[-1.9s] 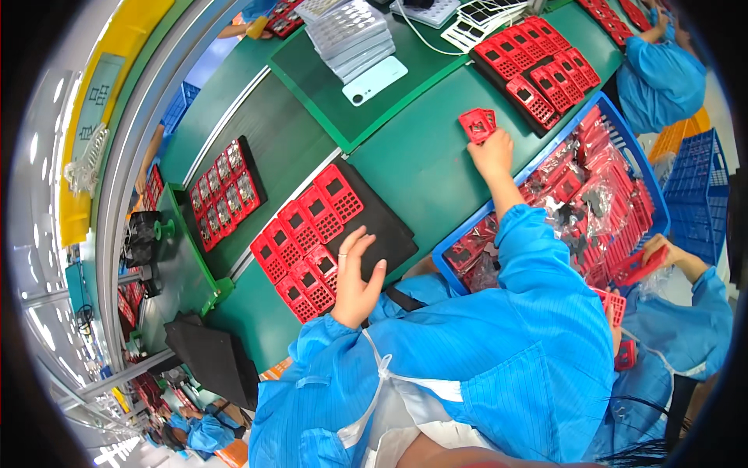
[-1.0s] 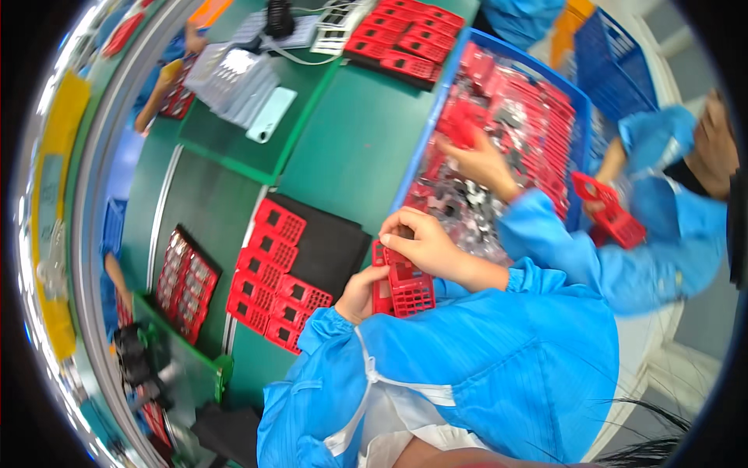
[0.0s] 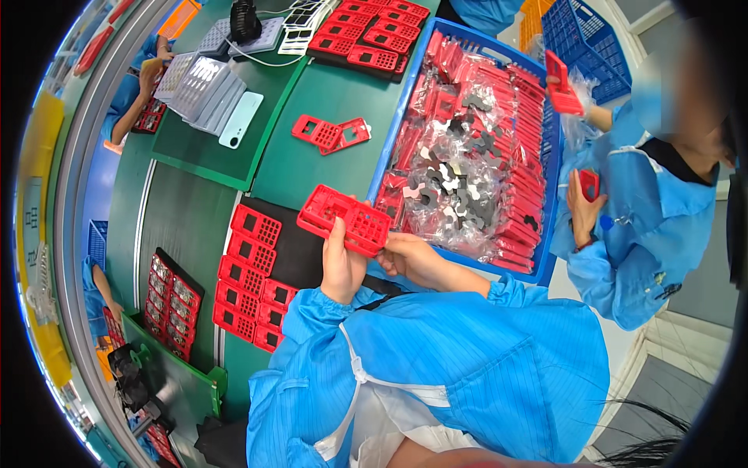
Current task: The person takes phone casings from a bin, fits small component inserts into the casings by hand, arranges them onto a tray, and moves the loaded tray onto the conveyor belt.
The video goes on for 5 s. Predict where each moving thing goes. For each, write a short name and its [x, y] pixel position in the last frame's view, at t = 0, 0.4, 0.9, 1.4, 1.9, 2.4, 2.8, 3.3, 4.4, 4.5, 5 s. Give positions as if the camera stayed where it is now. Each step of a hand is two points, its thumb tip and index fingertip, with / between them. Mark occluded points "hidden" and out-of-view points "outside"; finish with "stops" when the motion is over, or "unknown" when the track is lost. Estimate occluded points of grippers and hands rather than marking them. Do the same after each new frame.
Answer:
black tray of red casings: [278, 275] [278, 275] [278, 275] [278, 275] [278, 275] [278, 275] [278, 275] [278, 275] [278, 275] [278, 275] [294, 300]
red phone casing: [345, 222] [344, 243] [321, 292] [328, 284] [314, 293] stops
red phone casing: [337, 227] [328, 237] [344, 242] [338, 250] [324, 264] stops
red phone casing: [316, 131] [316, 131] [316, 131] [316, 131] [316, 131] [319, 143] [348, 150] [320, 258] [263, 329] [255, 384] [268, 386]
red phone casing: [347, 135] [347, 135] [347, 135] [347, 135] [347, 135] [347, 135] [354, 151] [329, 260] [282, 326] [274, 379] [272, 379]
left hand: [331, 219]/[352, 198] [328, 237]/[341, 218] [316, 292]/[313, 283] [318, 286]/[315, 268] [341, 315]/[325, 301] [324, 330]/[310, 321] [308, 329]/[295, 321] [311, 289]/[301, 272] [261, 324]/[258, 311] [249, 377]/[248, 370] [278, 361]/[278, 354]
right hand: [384, 239]/[378, 251] [409, 241]/[408, 223] [348, 266]/[343, 227] [352, 271]/[333, 235] [353, 276]/[327, 265] [329, 162]/[330, 124] [366, 151]/[347, 129] [337, 253]/[319, 251] [430, 205]/[431, 217] [427, 181]/[439, 196] [330, 240]/[334, 232]

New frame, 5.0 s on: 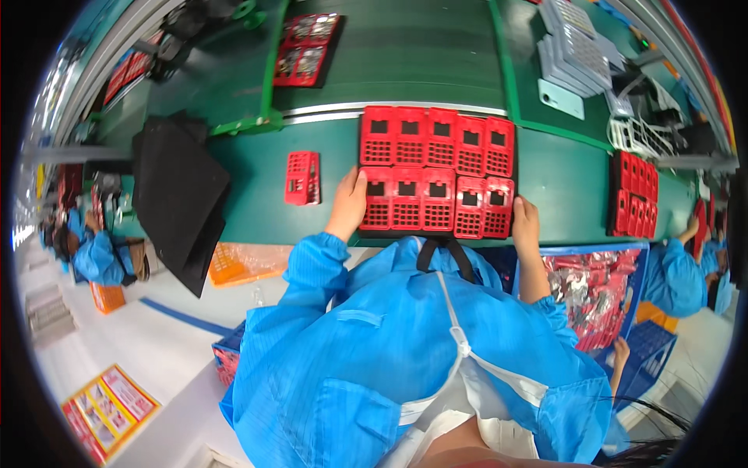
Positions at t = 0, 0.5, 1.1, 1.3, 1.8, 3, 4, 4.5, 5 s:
black tray of red casings: [437, 173] [436, 166] [432, 166] [435, 160] [564, 152] [636, 183] stops
red phone casing: [470, 207] [471, 198] [466, 195] [470, 190] [594, 189] hidden hidden hidden hidden
red phone casing: [498, 208] [498, 201] [494, 195] [498, 192] [611, 193] hidden hidden hidden hidden
red phone casing: [299, 178] [299, 178] [299, 178] [299, 178] [299, 178] [299, 178] [426, 173] [419, 177] [392, 162]
red phone casing: [312, 179] [312, 179] [312, 179] [312, 179] [312, 179] [312, 179] [433, 179] [453, 183] [457, 171]
red phone casing: [375, 199] [371, 199] [375, 192] [375, 184] [534, 163] hidden hidden hidden hidden
left hand: [356, 174]/[354, 169] [357, 189]/[349, 181] [351, 192]/[348, 186] [347, 183]/[346, 172] [516, 158]/[511, 141] [436, 134]/[433, 114] [420, 162]/[426, 145] [410, 176]/[408, 154] [399, 200]/[395, 161]
right hand: [517, 199]/[514, 197] [508, 199]/[514, 194] [510, 198]/[514, 192] [512, 190]/[512, 187] [612, 195]/[612, 191] [557, 188]/[554, 185] [429, 157]/[428, 153] [458, 166]/[443, 164] [446, 197]/[457, 167]

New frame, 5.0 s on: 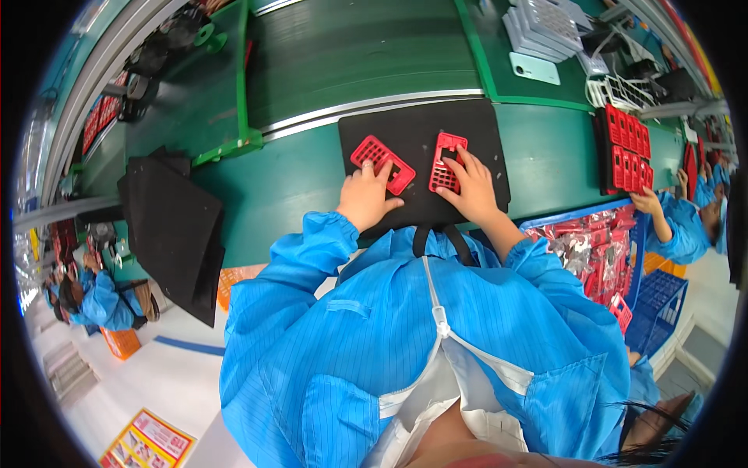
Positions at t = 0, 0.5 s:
red phone casing: [382, 164] [366, 140]
red phone casing: [448, 163] [429, 145]
left hand: [396, 202]/[385, 164] [382, 172]/[370, 133]
right hand: [442, 191]/[448, 160] [424, 177]/[433, 148]

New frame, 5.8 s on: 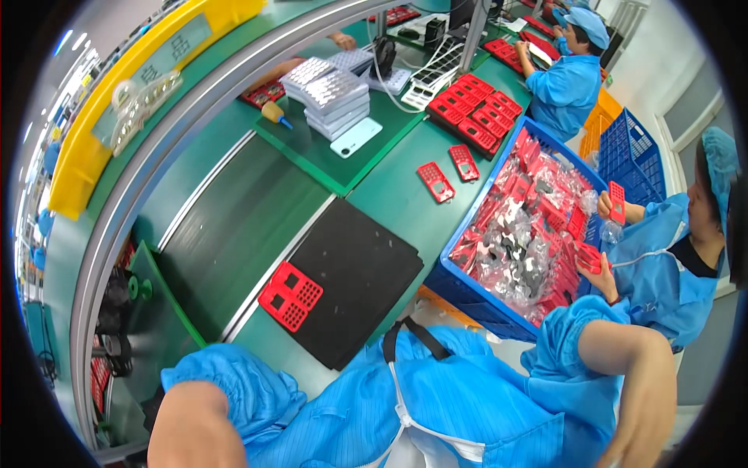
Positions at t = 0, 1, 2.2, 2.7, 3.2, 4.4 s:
red phone casing: [436, 181] [459, 208] [335, 267] stops
red phone casing: [464, 163] [464, 163] [459, 259] [447, 252] [404, 246] [354, 249]
red phone casing: hidden hidden hidden hidden [442, 166] [419, 185]
right hand: [651, 445]/outside [473, 199]/[472, 208] [469, 239]/[462, 228] [507, 237]/[512, 241] [394, 253]/[393, 220] [424, 204]/[427, 178]

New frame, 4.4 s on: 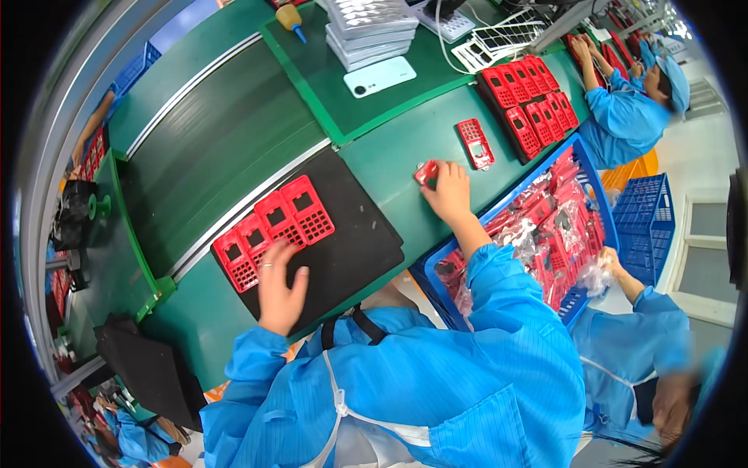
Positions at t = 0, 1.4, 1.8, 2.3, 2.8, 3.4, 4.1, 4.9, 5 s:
red phone casing: [427, 172] [452, 297] [461, 334] [436, 332] [385, 336] [315, 369] [291, 363] [279, 342] [277, 341]
red phone casing: [475, 143] [443, 261] [475, 314] [467, 312] [412, 285] [437, 225] [364, 280] [319, 314] [314, 315]
left hand: [304, 270]/[294, 247] [430, 288]/[444, 252] [442, 328]/[456, 312] [425, 329]/[430, 316] [379, 330]/[378, 312] [317, 367]/[292, 348] [324, 368]/[287, 360] [300, 360]/[277, 343] [298, 360]/[276, 343]
right hand: [423, 187]/[438, 158] [469, 255]/[451, 238] [487, 278]/[485, 296] [498, 291]/[493, 297] [530, 270]/[536, 268] [414, 263]/[431, 241] [385, 319]/[353, 315] [334, 346]/[319, 339] [330, 346]/[315, 339]

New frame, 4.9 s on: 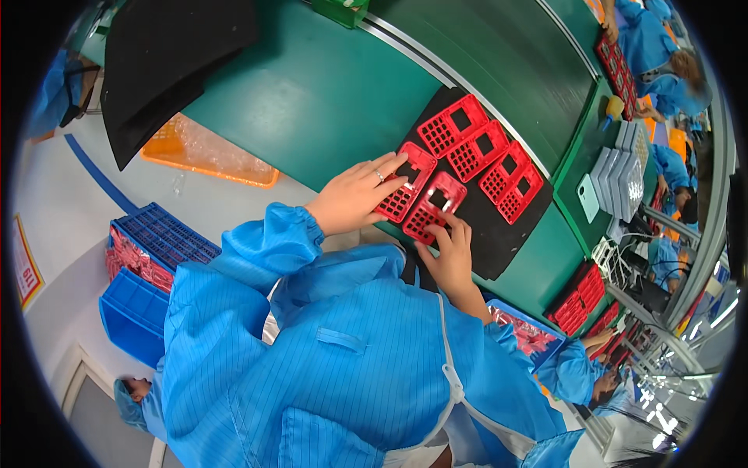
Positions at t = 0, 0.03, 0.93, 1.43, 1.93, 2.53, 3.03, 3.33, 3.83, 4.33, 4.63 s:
red phone casing: [452, 125] [452, 125] [452, 125] [464, 109] [473, 107] [480, 119] [480, 119] [477, 116] [465, 113] [484, 107] [484, 107]
red phone casing: [477, 150] [477, 150] [477, 150] [487, 133] [488, 131] [504, 137] [504, 137] [499, 138] stops
red phone casing: [504, 171] [504, 171] [504, 171] [504, 171] [504, 171] [517, 151] [515, 149] [519, 157] stops
red phone casing: [520, 193] [520, 193] [520, 193] [520, 193] [520, 193] [538, 173] stops
red phone casing: [404, 181] [405, 178] [411, 172] [420, 216] [504, 233] [518, 229] [547, 204] [551, 196] [555, 191] stops
red phone casing: [434, 207] [432, 202] [445, 187] [457, 215] [518, 248] [529, 248] [553, 226] [561, 215] [561, 244] [443, 174] [478, 176]
left hand: [383, 215]/[404, 181] [383, 213]/[404, 178] [428, 148]/[445, 141] [453, 172]/[480, 154] [460, 160]/[482, 142] [509, 199]/[534, 181] [506, 207]/[523, 190] [475, 168]/[501, 134] [468, 136]/[484, 109] [447, 150]/[465, 141] [498, 135]/[510, 126]
right hand: [421, 245]/[430, 228] [421, 241]/[430, 224] [446, 184]/[463, 164] [421, 252]/[429, 226] [486, 262]/[504, 247] [500, 257]/[515, 247] [531, 233]/[544, 225] [540, 225]/[550, 216] [551, 237]/[553, 231] [411, 203]/[431, 165] [516, 262]/[528, 256]

